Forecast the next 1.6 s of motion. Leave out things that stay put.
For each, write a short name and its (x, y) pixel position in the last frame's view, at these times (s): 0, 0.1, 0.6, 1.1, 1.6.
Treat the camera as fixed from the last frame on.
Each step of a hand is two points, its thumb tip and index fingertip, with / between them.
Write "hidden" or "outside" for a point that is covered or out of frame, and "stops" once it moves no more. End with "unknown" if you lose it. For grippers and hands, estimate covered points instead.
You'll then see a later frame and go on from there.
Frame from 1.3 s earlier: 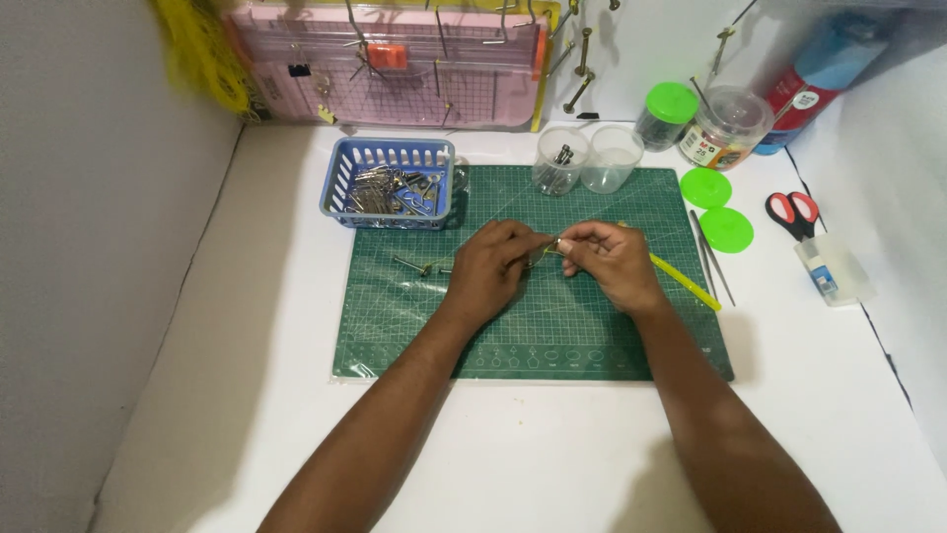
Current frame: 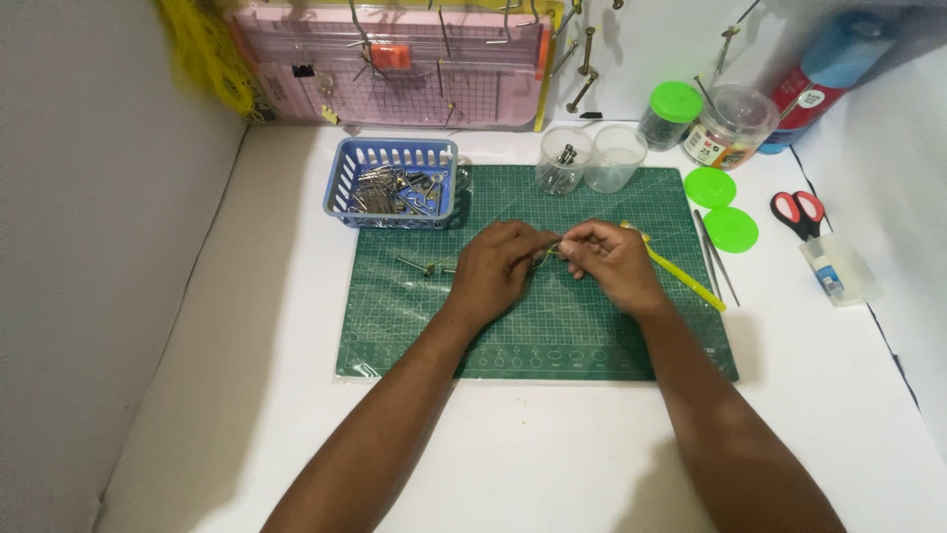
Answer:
right hand: (565, 247)/(561, 243) (567, 247)/(561, 241) (584, 227)/(566, 249) (592, 222)/(568, 240) (574, 242)/(566, 248)

